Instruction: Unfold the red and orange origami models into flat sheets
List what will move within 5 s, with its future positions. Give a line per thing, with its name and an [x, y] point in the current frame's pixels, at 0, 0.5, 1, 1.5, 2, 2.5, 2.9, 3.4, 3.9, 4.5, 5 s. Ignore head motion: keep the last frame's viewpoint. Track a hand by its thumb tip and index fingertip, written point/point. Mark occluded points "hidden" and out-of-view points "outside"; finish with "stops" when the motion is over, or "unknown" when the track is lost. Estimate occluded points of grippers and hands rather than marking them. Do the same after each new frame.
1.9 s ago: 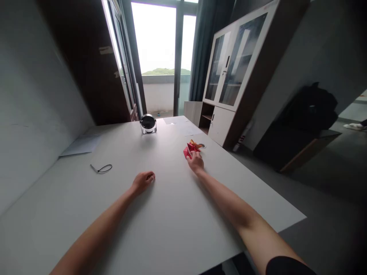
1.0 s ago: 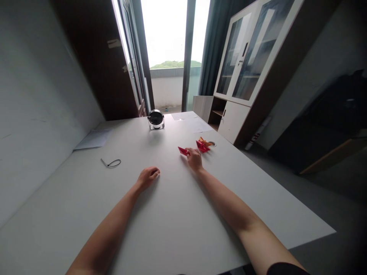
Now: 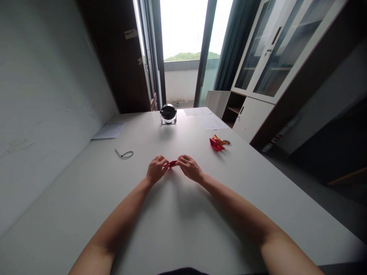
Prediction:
red origami paper: [173, 163] [170, 163] [176, 161] [177, 166] [175, 168] [175, 164] [173, 163] [171, 159] [168, 158] [166, 157] [163, 156]
left hand: [169, 165]/[169, 166] [167, 161]/[167, 163] [170, 161]/[170, 165] [172, 164]/[172, 169] [169, 161]/[170, 164] [169, 158]/[171, 156] [173, 164]/[169, 154] [167, 160]/[166, 157] [165, 158]/[165, 158] [163, 157]/[162, 157] [159, 155]/[158, 155]
right hand: [179, 165]/[174, 166] [177, 168]/[174, 165] [181, 164]/[177, 161] [184, 164]/[179, 160] [181, 166]/[182, 167] [183, 165]/[184, 165] [183, 164]/[179, 162] [184, 158]/[183, 159] [182, 158]/[184, 156] [178, 163]/[178, 163] [178, 163]/[177, 165]

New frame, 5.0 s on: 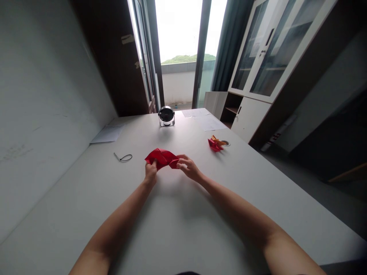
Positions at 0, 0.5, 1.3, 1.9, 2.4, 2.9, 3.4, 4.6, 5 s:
red origami paper: [162, 158] [164, 158] [165, 159] [162, 161] [163, 161] [165, 163] [170, 174] [173, 165] [148, 159]
left hand: [158, 157]/[157, 157] [158, 158]/[157, 157] [155, 158]/[155, 156] [156, 157]/[156, 157] [159, 158]/[159, 157] [157, 155]/[162, 157] [165, 158]/[171, 160] [163, 161]/[163, 160] [137, 156]/[132, 151]
right hand: [177, 164]/[176, 167] [183, 161]/[178, 156] [182, 162]/[178, 162] [176, 170]/[173, 166] [175, 167]/[175, 168] [172, 172]/[171, 173] [174, 166]/[174, 164] [192, 151]/[192, 153] [218, 148]/[218, 148]

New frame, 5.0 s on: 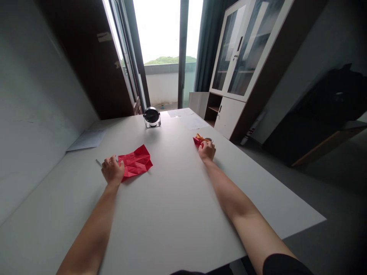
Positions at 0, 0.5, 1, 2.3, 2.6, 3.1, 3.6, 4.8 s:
red origami paper: [134, 163] [123, 162] [118, 162] stops
red origami paper: [198, 142] [198, 144] [157, 165] [157, 170] [156, 170] [158, 166] [152, 165] [153, 164]
left hand: [122, 161]/[116, 156] [135, 166]/[136, 161] [153, 166]/[155, 164] [156, 170]/[157, 170] [156, 169]/[156, 171] [152, 167]/[154, 166] [147, 163]/[149, 164] [149, 160]/[148, 162]
right hand: [202, 145]/[202, 145] [202, 146]/[201, 148] [166, 166]/[165, 168] [165, 170]/[163, 173] [165, 171]/[162, 173] [169, 165]/[167, 166] [165, 170]/[160, 171] [162, 165]/[163, 154]

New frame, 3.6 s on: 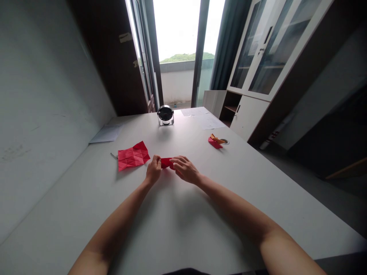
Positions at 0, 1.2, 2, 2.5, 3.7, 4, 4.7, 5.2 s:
red origami paper: [166, 163] [168, 162] [175, 164] [175, 163] [173, 159] [173, 158] [173, 154] [172, 154]
left hand: [160, 160]/[161, 161] [162, 158]/[160, 159] [172, 162]/[174, 163] [170, 164]/[175, 163] [165, 159]/[165, 161] [163, 159]/[163, 161] [158, 157]/[156, 160] [161, 157]/[164, 159]
right hand: [177, 169]/[172, 170] [175, 163]/[176, 153] [177, 162]/[175, 155] [179, 162]/[173, 160] [181, 159]/[179, 152] [181, 161]/[179, 156] [184, 155]/[182, 153] [184, 155]/[182, 154]

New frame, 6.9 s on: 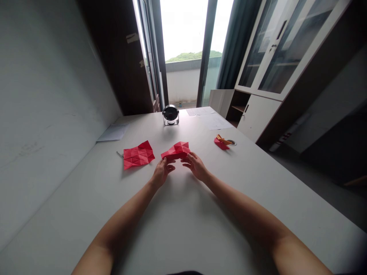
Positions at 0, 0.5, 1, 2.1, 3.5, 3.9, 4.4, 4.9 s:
red origami paper: [176, 151] [175, 149] [172, 153] [180, 160] [175, 165] [172, 163] stops
left hand: [167, 157]/[171, 157] [175, 163]/[176, 162] [177, 166]/[178, 166] [175, 166]/[179, 161] [171, 161]/[172, 159] [170, 161]/[168, 154] [170, 161]/[165, 150] [170, 162]/[165, 150]
right hand: [188, 154]/[186, 155] [184, 156]/[181, 159] [184, 157]/[183, 160] [184, 160]/[186, 161] [184, 161]/[186, 159] [184, 157]/[185, 160] [183, 160]/[183, 161] [179, 164]/[179, 163]

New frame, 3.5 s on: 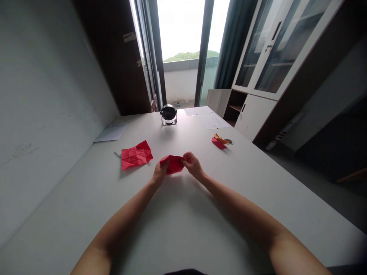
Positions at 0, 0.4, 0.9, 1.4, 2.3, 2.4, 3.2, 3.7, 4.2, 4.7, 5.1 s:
left hand: [169, 161]/[170, 159] [168, 161]/[166, 154] [168, 161]/[163, 150] [168, 162]/[163, 150] [166, 159]/[164, 151] [166, 159]/[164, 151] [161, 156]/[164, 153] [162, 156]/[163, 152] [162, 156]/[164, 152] [164, 158]/[168, 159] [160, 156]/[165, 157]
right hand: [182, 160]/[184, 159] [182, 157]/[182, 159] [181, 160]/[181, 160] [177, 164]/[177, 162] [180, 161]/[181, 158] [180, 161]/[182, 159] [178, 164]/[180, 165] [179, 164]/[176, 163] [181, 163]/[179, 163] [177, 171]/[172, 170] [179, 162]/[180, 163]

